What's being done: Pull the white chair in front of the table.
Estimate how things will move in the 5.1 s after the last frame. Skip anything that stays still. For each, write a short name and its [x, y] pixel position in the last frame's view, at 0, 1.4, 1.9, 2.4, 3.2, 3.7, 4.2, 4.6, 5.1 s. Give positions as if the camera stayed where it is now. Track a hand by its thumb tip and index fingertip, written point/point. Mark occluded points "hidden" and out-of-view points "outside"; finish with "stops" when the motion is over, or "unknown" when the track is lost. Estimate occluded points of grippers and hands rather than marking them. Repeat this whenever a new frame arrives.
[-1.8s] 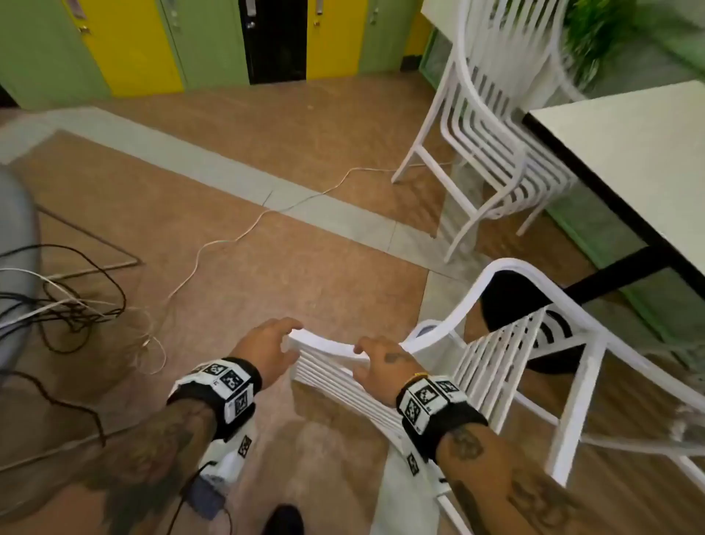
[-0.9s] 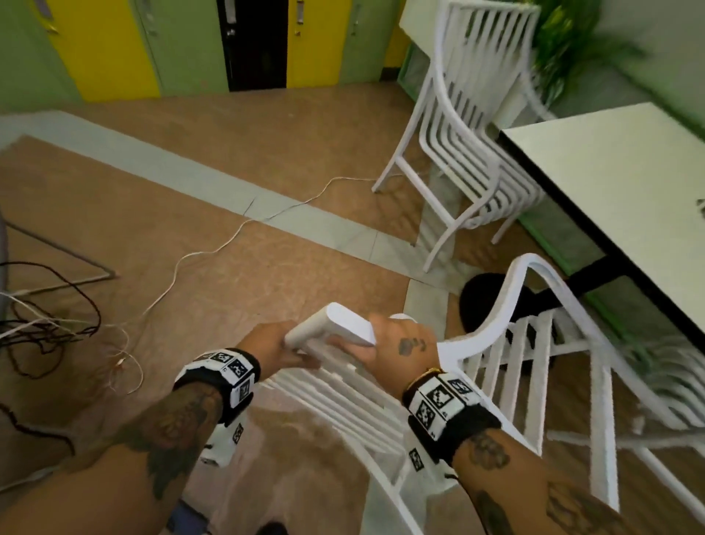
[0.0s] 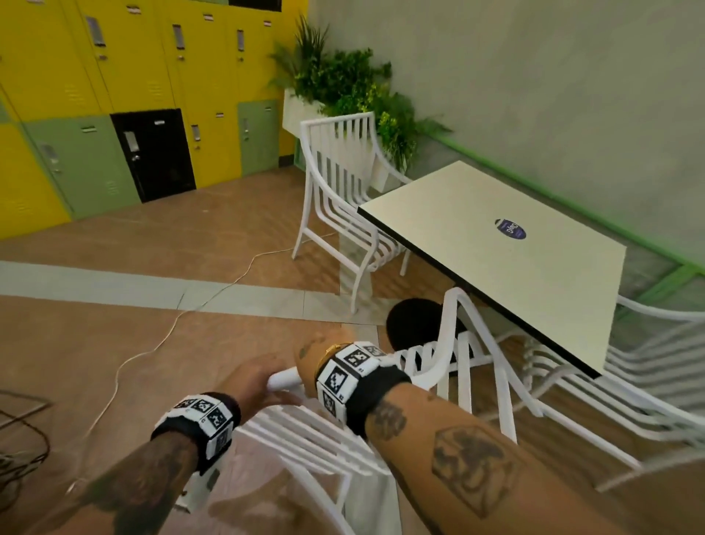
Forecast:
white slatted armchair: [413, 381] outside hidden hidden hidden hidden hidden hidden hidden
left hand: [303, 403]/[285, 388] outside unknown
right hand: [305, 386]/[313, 376] outside unknown

